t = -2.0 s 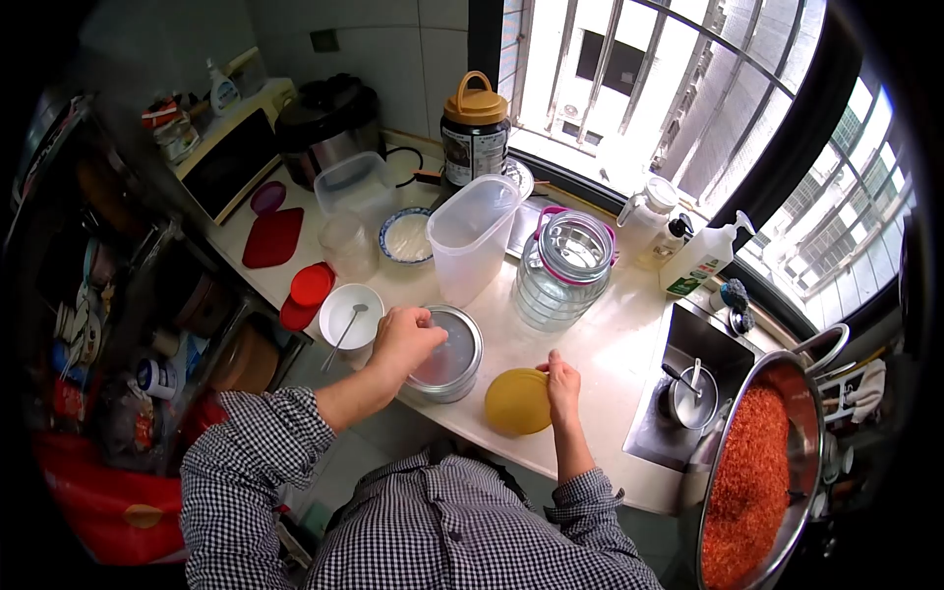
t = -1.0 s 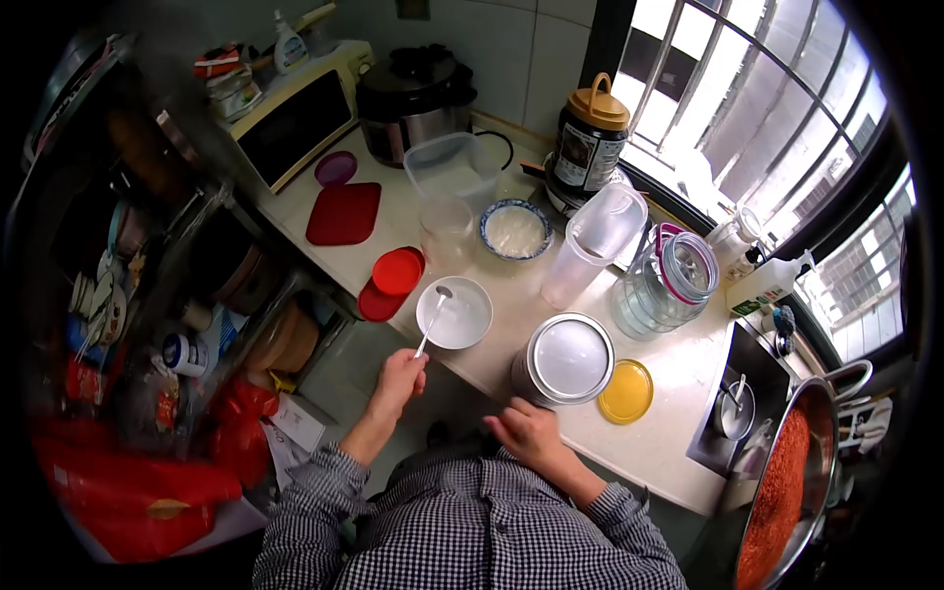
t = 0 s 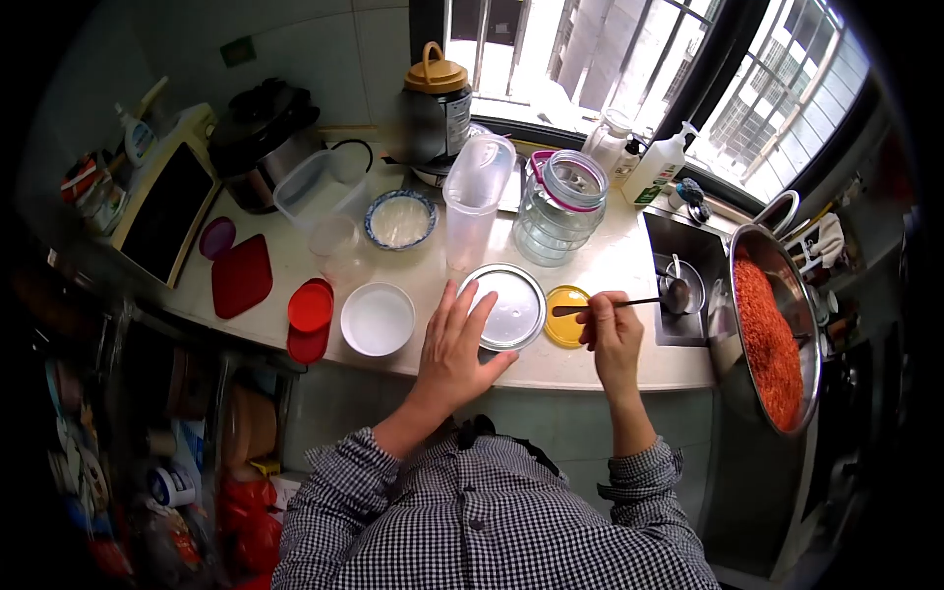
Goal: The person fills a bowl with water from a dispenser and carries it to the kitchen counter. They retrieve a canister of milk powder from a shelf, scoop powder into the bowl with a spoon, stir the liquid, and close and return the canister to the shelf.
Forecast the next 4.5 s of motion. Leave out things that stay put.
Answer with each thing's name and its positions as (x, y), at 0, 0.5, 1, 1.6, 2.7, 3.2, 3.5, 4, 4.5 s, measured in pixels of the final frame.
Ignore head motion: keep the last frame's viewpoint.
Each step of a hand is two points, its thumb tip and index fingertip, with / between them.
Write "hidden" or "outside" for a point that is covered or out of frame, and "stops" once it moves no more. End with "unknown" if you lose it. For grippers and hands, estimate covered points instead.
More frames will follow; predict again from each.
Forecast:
milk powder canister: (500, 311) (504, 308) (506, 301) (497, 311) (497, 311) (497, 309) (499, 307) (483, 298) (475, 299)
round metal inner lid: (503, 307) (510, 303) (507, 296) (257, 323) (273, 310) stops
long metal spoon: (627, 302) (612, 295) (612, 287) (657, 293) (351, 296) (424, 280) (439, 266) (416, 254) (398, 262)
left hand: (507, 356)/(491, 296) (526, 340)/(509, 270) (524, 328)/(514, 280) (243, 315)/(246, 320) (371, 328)/(395, 333) (465, 316)/(447, 305) (469, 311)/(458, 298) (448, 296)/(439, 283) (439, 294)/(429, 282)
right hand: (602, 296)/(589, 304) (593, 294)/(580, 300) (604, 286)/(587, 291) (650, 308)/(627, 306) (489, 310)/(494, 308) (483, 304)/(484, 303) (489, 317)/(488, 312) (481, 303)/(477, 300) (460, 300)/(457, 305)

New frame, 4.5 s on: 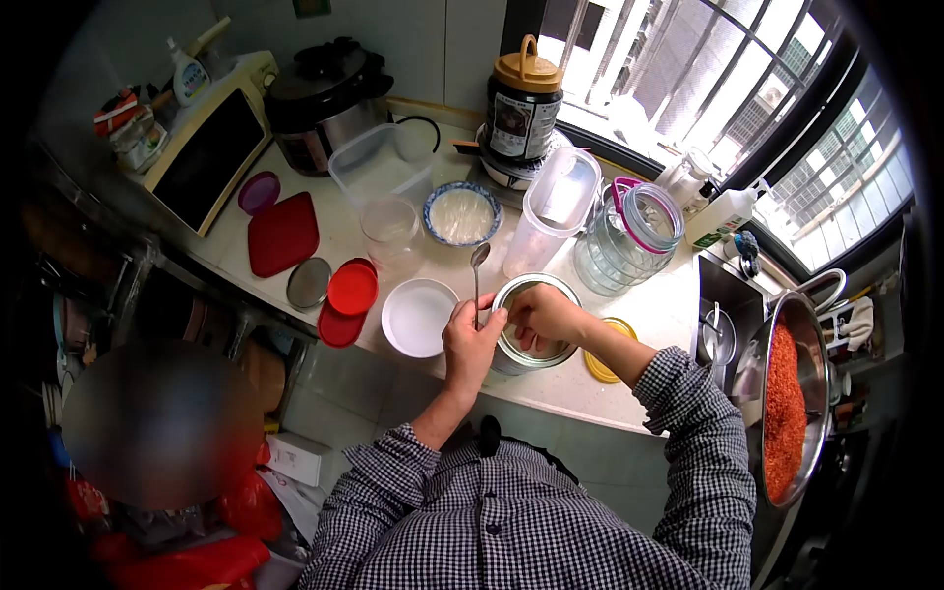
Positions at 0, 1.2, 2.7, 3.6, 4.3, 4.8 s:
long metal spoon: (478, 286) (382, 330) (376, 327) (364, 367) (393, 357) (353, 348)
white plastic measuring scoop: hidden (540, 305) (550, 319) hidden (530, 317) (484, 302)
left hand: (499, 311)/(490, 296) (402, 336)/(390, 327) (393, 340)/(391, 329) (381, 377)/(377, 365) (408, 377)/(409, 361) (360, 365)/(369, 350)
right hand: (518, 320)/(512, 325) (580, 287)/(573, 292) (582, 344)/(576, 328) (526, 332)/(516, 333) (568, 301)/(560, 299) (545, 296)/(535, 292)

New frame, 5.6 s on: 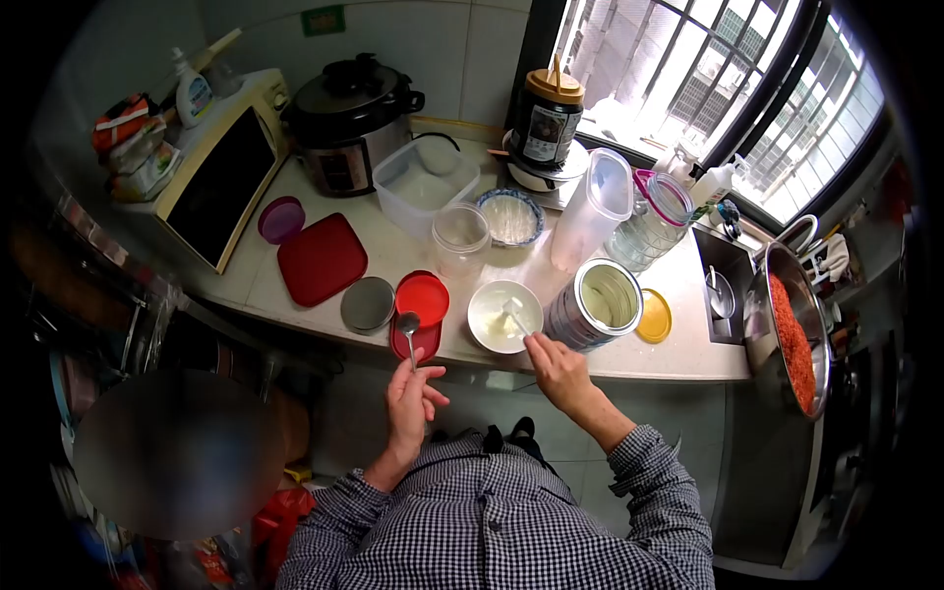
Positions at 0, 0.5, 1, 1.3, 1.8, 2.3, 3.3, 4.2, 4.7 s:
long metal spoon: (411, 354) (433, 364) (546, 318) (562, 315) (534, 322) (469, 341) (450, 376) (484, 349) (494, 347)
white plastic measuring scoop: (518, 319) (563, 305) (586, 300) (598, 297) (614, 292) (607, 277) (537, 307) (591, 297) (615, 292)
left hand: (418, 370)/(419, 351) (436, 372)/(439, 361) (549, 335)/(551, 325) (565, 327)/(569, 317) (540, 332)/(541, 321) (476, 359)/(478, 344) (456, 388)/(454, 373) (489, 381)/(483, 365) (497, 378)/(490, 363)
right hand: (536, 357)/(530, 337) (606, 324)/(597, 315) (604, 299)/(596, 294) (596, 303)/(583, 299) (645, 284)/(635, 282) (652, 276)/(640, 271) (564, 342)/(557, 326) (600, 313)/(588, 312) (647, 280)/(636, 278)

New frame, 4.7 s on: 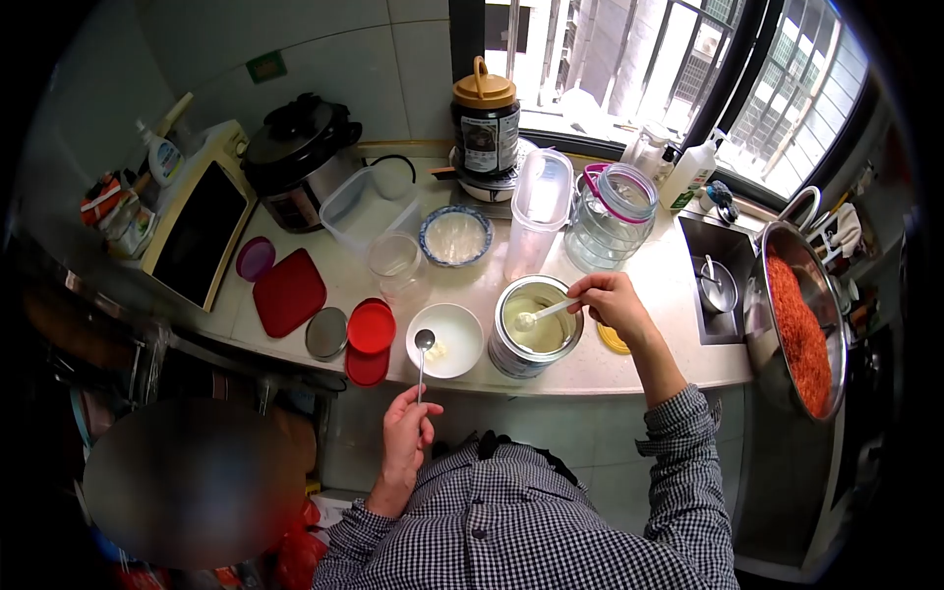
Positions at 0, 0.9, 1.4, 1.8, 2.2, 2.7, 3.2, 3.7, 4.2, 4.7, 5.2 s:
long metal spoon: (422, 373) (392, 384) (406, 358) (423, 356) (440, 346) (422, 359) (438, 348) (410, 352) (415, 341) (419, 347) (411, 361)
white plastic measuring scoop: (544, 313) (446, 337) (463, 328) (542, 314) (545, 310) hidden hidden hidden (533, 314) (542, 305) (435, 335)
left hand: (422, 405)/(422, 388) (391, 416)/(394, 400) (390, 386)/(392, 370) (399, 373)/(404, 370) (413, 362)/(429, 356) (401, 367)/(412, 362) (414, 364)/(426, 355) (396, 365)/(406, 353) (408, 344)/(404, 329) (407, 348)/(412, 351) (394, 364)/(403, 368)
right hand: (583, 296)/(569, 294) (471, 378)/(460, 356) (492, 372)/(480, 353) (570, 345)/(560, 329) (559, 334)/(552, 318) (555, 334)/(554, 336) (539, 320)/(531, 320) (529, 326)/(516, 324) (564, 297)/(551, 298) (587, 291)/(572, 288) (458, 355)/(448, 339)

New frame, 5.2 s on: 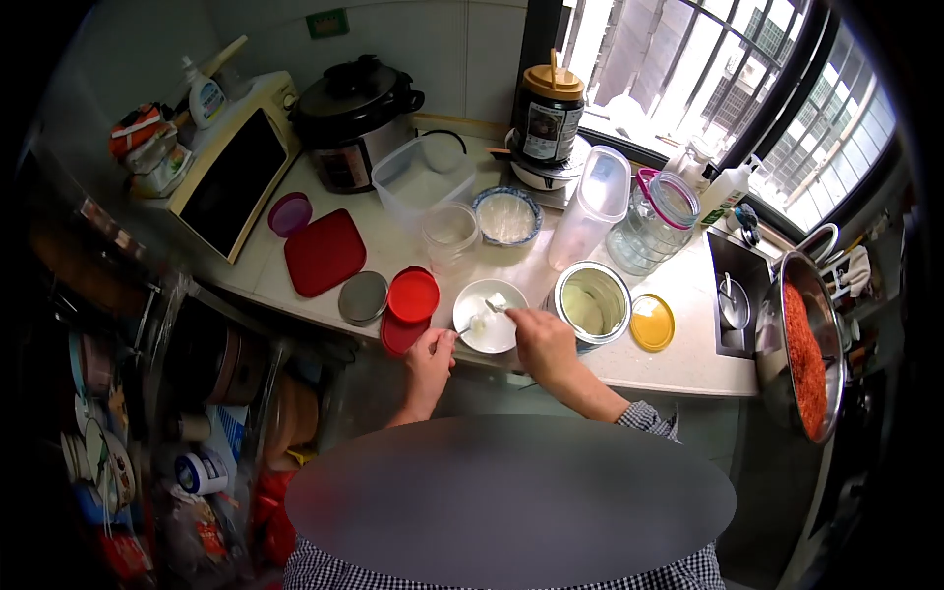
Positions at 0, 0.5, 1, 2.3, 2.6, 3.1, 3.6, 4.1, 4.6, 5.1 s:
yellow plastic lid: (652, 323) (652, 323) (652, 323) (629, 348) (646, 347) (628, 295) (588, 307) stops
long metal spoon: (462, 332) (472, 327) (497, 348) (498, 324) (495, 332) (494, 336) (479, 344) (480, 336) stops
left hand: (448, 333)/(454, 338) (472, 348)/(470, 343) (497, 381)/(502, 365) (486, 368)/(492, 350) (480, 373)/(488, 356) (484, 383)/(487, 366) (485, 365)/(486, 343) (574, 289)/(559, 280) (573, 273)/(562, 283) (569, 275)/(564, 282)
right hand: (518, 329)/(511, 311) (522, 360)/(516, 339) (615, 329)/(613, 309) (634, 387)/(645, 374) (656, 375)/(661, 370) (675, 303)/(665, 282) (627, 300)/(630, 280) (608, 292)/(619, 266) (597, 279)/(599, 255) (616, 275)/(625, 252)

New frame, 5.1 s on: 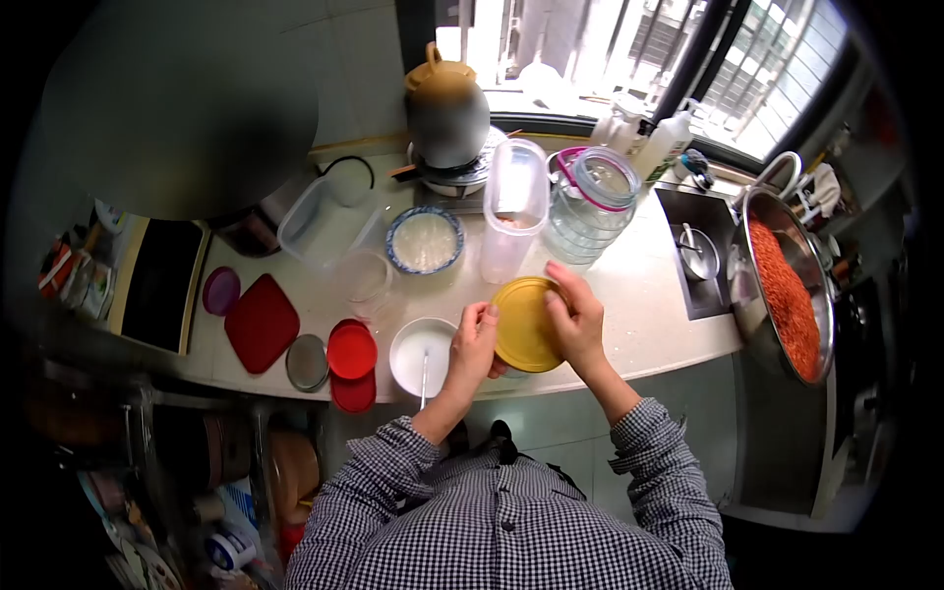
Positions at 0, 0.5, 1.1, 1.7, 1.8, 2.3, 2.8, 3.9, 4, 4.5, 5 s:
yellow plastic lid: (529, 324) (609, 361) (770, 508) (791, 570) (788, 579) hidden hidden hidden hidden hidden hidden
milk powder canister: (527, 333) (616, 374) (774, 513) (795, 570) (792, 579) hidden hidden hidden hidden hidden hidden
left hand: (493, 309)/(493, 311) (593, 363)/(581, 338) (773, 500)/(771, 491) (802, 562)/(797, 559) (799, 572)/(793, 568) unknown
right hand: (544, 298)/(552, 269) (632, 376)/(638, 341) (771, 521)/(775, 515) (790, 577)/(779, 586) (786, 584)/outside unknown

